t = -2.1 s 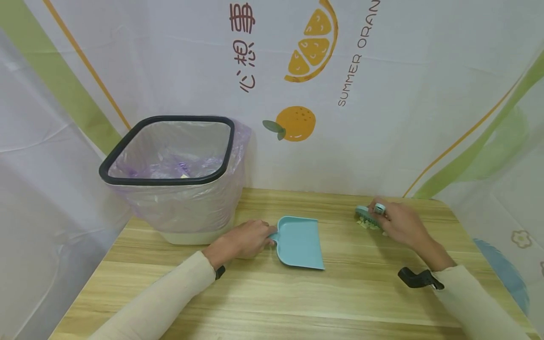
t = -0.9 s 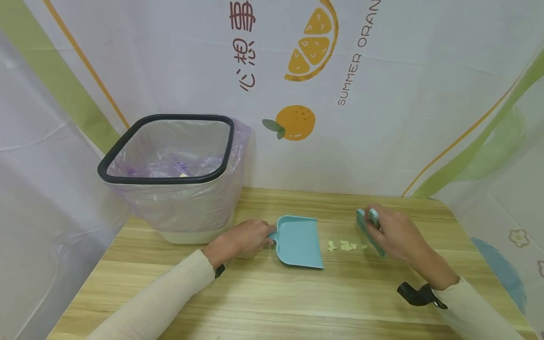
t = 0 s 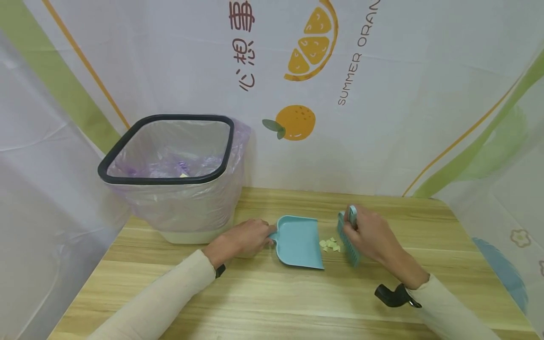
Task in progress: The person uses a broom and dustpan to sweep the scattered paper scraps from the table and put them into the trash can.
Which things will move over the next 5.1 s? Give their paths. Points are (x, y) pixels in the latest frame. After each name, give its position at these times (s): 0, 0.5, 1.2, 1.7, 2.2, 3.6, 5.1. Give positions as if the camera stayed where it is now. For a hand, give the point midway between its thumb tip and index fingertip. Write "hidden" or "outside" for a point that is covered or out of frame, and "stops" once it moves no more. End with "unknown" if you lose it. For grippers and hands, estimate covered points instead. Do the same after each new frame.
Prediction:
light blue dustpan: (298, 242) (298, 242) (298, 241) (298, 242) (297, 241) (298, 242) (301, 221)
small light blue hand brush: (348, 236) (345, 237) (329, 235) (316, 235) (313, 236) (341, 238) (343, 239)
pile of yellow paper scraps: (330, 245) (329, 245) (307, 247) (306, 248) (299, 248) (300, 248) (305, 226)
left hand: (270, 240) (270, 240) (269, 240) (269, 240) (269, 239) (270, 239) (268, 222)
right hand: (343, 223) (335, 228) (324, 222) (309, 224) (311, 218) (338, 222) (338, 224)

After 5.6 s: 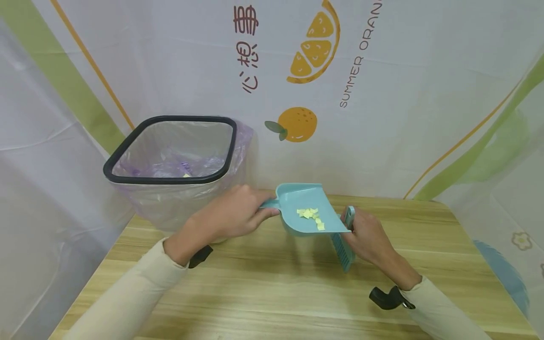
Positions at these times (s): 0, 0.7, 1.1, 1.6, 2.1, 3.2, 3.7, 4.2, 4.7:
light blue dustpan: (306, 209) (295, 178) (252, 153) (200, 140) (172, 140) (173, 131) (224, 149) (260, 163) (293, 195)
pile of yellow paper scraps: (311, 216) (302, 185) (261, 157) (210, 143) (181, 149) hidden hidden hidden hidden
left hand: (269, 213) (253, 180) (213, 156) (160, 145) (132, 148) (129, 138) (179, 158) (214, 171) (246, 197)

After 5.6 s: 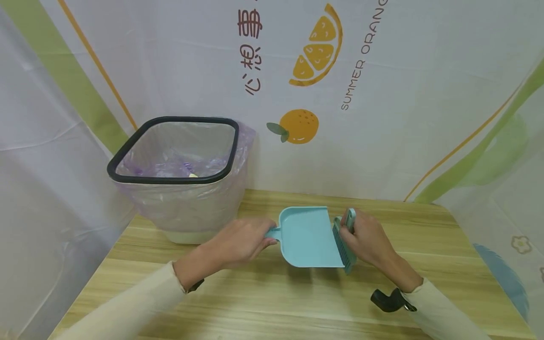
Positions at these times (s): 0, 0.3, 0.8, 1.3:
small light blue hand brush: (345, 242) (343, 243) (342, 242) (337, 232)

